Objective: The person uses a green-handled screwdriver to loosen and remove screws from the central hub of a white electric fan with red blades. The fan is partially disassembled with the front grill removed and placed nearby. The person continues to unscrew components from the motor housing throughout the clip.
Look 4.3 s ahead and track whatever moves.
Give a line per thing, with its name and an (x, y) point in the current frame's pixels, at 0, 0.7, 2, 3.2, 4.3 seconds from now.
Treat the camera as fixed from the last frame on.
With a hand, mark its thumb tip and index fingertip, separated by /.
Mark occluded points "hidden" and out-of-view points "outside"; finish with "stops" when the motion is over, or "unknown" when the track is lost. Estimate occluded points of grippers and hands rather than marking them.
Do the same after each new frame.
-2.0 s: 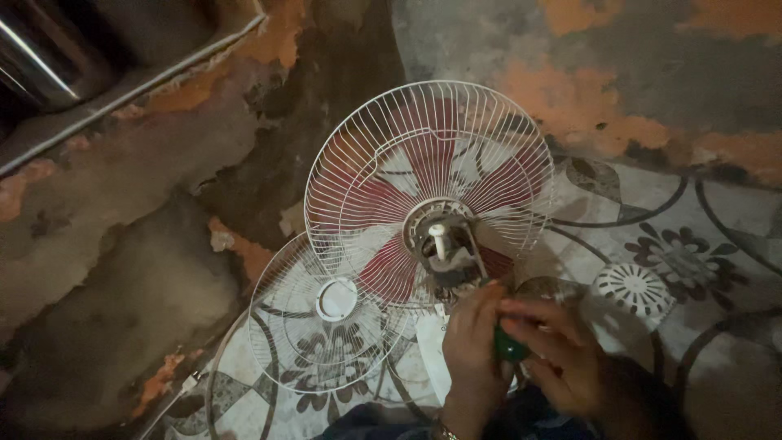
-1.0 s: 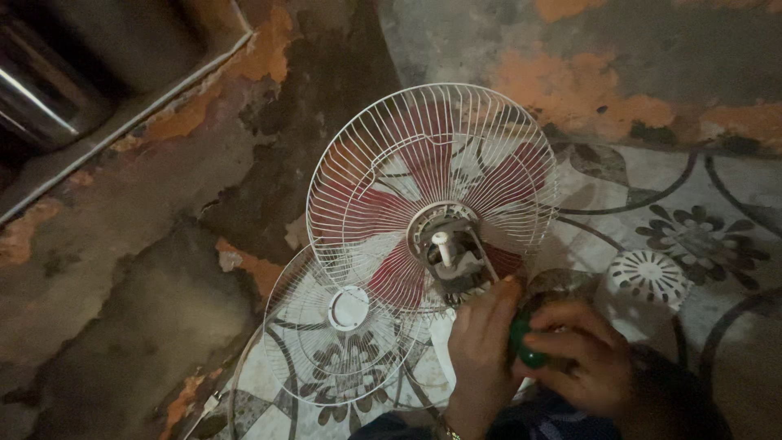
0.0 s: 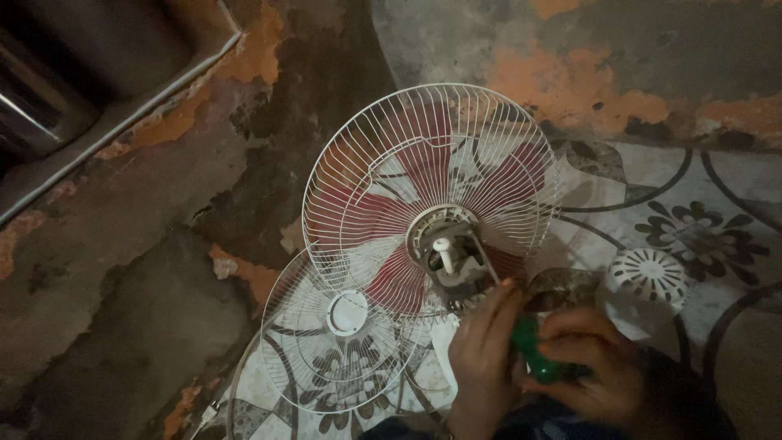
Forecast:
green-handled screwdriver: (516, 313) (518, 301) (511, 298) (512, 299) (505, 301)
left hand: (514, 336)/(515, 294) (543, 346)/(525, 308) (541, 356)/(521, 330) (539, 355)/(524, 322) (538, 359)/(521, 314)
right hand: (525, 392)/(542, 345) (524, 376)/(557, 336) (521, 381)/(541, 339) (524, 379)/(545, 336) (525, 381)/(539, 337)

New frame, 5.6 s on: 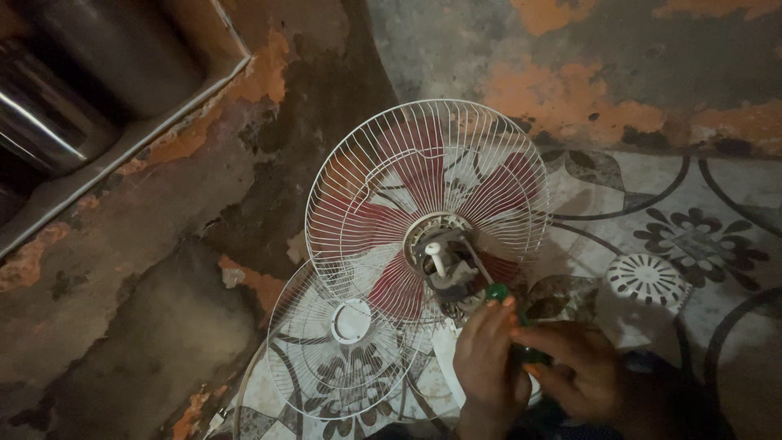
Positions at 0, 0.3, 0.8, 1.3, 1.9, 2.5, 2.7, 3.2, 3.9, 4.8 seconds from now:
left hand: (516, 343)/(511, 313) (529, 347)/(514, 316) (523, 347)/(511, 311) (519, 348)/(509, 311) (523, 348)/(509, 308) (534, 344)/(515, 306) (525, 341)/(504, 304) (537, 351)/(516, 312) (533, 348)/(514, 312) (524, 347)/(513, 311)
right hand: (527, 368)/(518, 330) (521, 372)/(542, 335) (513, 373)/(530, 330) (523, 369)/(533, 336) (523, 368)/(525, 331) (522, 381)/(513, 330) (522, 378)/(510, 332) (522, 380)/(533, 328) (528, 378)/(521, 340) (520, 377)/(548, 337)

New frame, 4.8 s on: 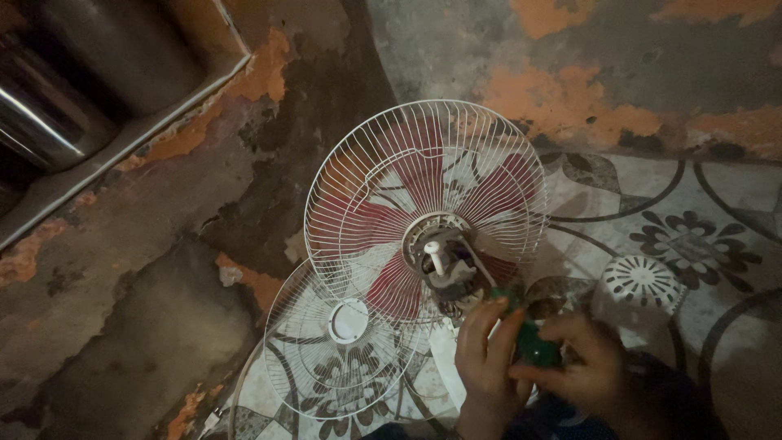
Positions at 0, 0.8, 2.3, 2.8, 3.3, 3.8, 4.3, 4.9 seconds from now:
right hand: (520, 377)/(548, 337) (527, 368)/(515, 329) (522, 376)/(531, 337) (525, 377)/(522, 341) (524, 378)/(532, 329) (519, 360)/(537, 320) (524, 370)/(547, 332) (523, 372)/(546, 337)

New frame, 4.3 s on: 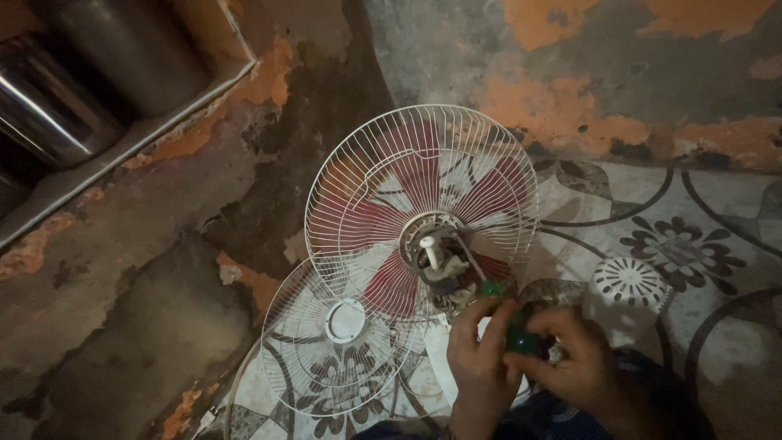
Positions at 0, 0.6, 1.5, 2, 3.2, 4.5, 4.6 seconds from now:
right hand: (511, 361)/(532, 324) (510, 363)/(531, 329) (517, 363)/(526, 327) (520, 362)/(522, 322) (518, 374)/(523, 325) (521, 376)/(515, 338) (513, 372)/(518, 334)

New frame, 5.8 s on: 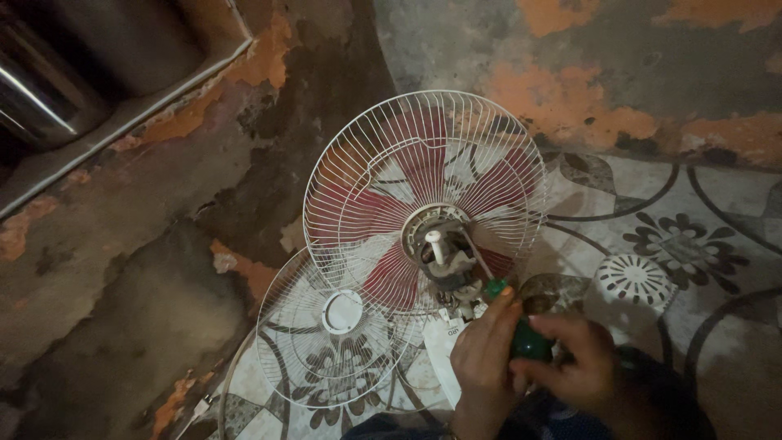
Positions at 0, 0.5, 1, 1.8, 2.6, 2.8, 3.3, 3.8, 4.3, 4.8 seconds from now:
green-handled screwdriver: (496, 288) (497, 291) (498, 289) (491, 287) (494, 291) (487, 285) (487, 288) (483, 293) (498, 293) (506, 311)
left hand: (522, 341)/(512, 303) (526, 341)/(513, 303) (526, 335)/(510, 299) (512, 326)/(507, 290) (526, 332)/(505, 291) (510, 324)/(501, 290) (515, 321)/(489, 280) (496, 313)/(480, 280) (499, 288)/(498, 255) (504, 322)/(515, 288)
right hand: (523, 369)/(544, 325) (516, 377)/(533, 324) (519, 375)/(543, 327) (523, 366)/(528, 334) (516, 366)/(511, 334) (515, 356)/(513, 336) (501, 355)/(495, 320) (490, 353)/(486, 321) (498, 315)/(503, 287) (525, 344)/(516, 317)

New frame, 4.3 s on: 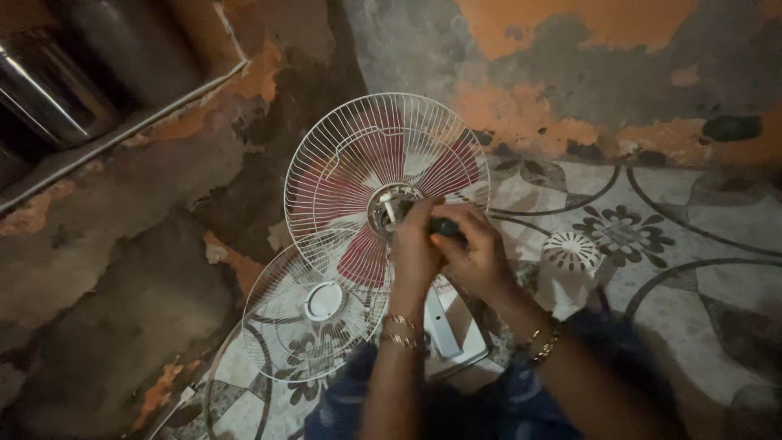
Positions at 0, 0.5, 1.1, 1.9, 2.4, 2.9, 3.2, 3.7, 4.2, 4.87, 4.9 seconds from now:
green-handled screwdriver: (437, 225) (444, 240) (429, 224) (436, 237) (430, 235) (433, 236) (439, 236) (455, 263) (434, 275) (404, 240) (405, 239)
left hand: (441, 227)/(439, 198) (442, 248)/(449, 217) (436, 262)/(432, 228) (445, 269)/(444, 242) (437, 270)/(437, 243) (438, 269)/(439, 241) (443, 279)/(441, 251) (446, 272)/(444, 242) (445, 280)/(448, 298) (429, 280)/(418, 271) (428, 278)/(418, 270)
right hand: (435, 238)/(437, 214) (461, 268)/(453, 246) (448, 286)/(449, 260) (448, 298)/(461, 268) (447, 294)/(456, 261) (453, 301)/(454, 272) (450, 295)/(464, 273) (458, 287)/(466, 260) (463, 302)/(470, 271) (416, 286)/(416, 248) (415, 287)/(415, 248)

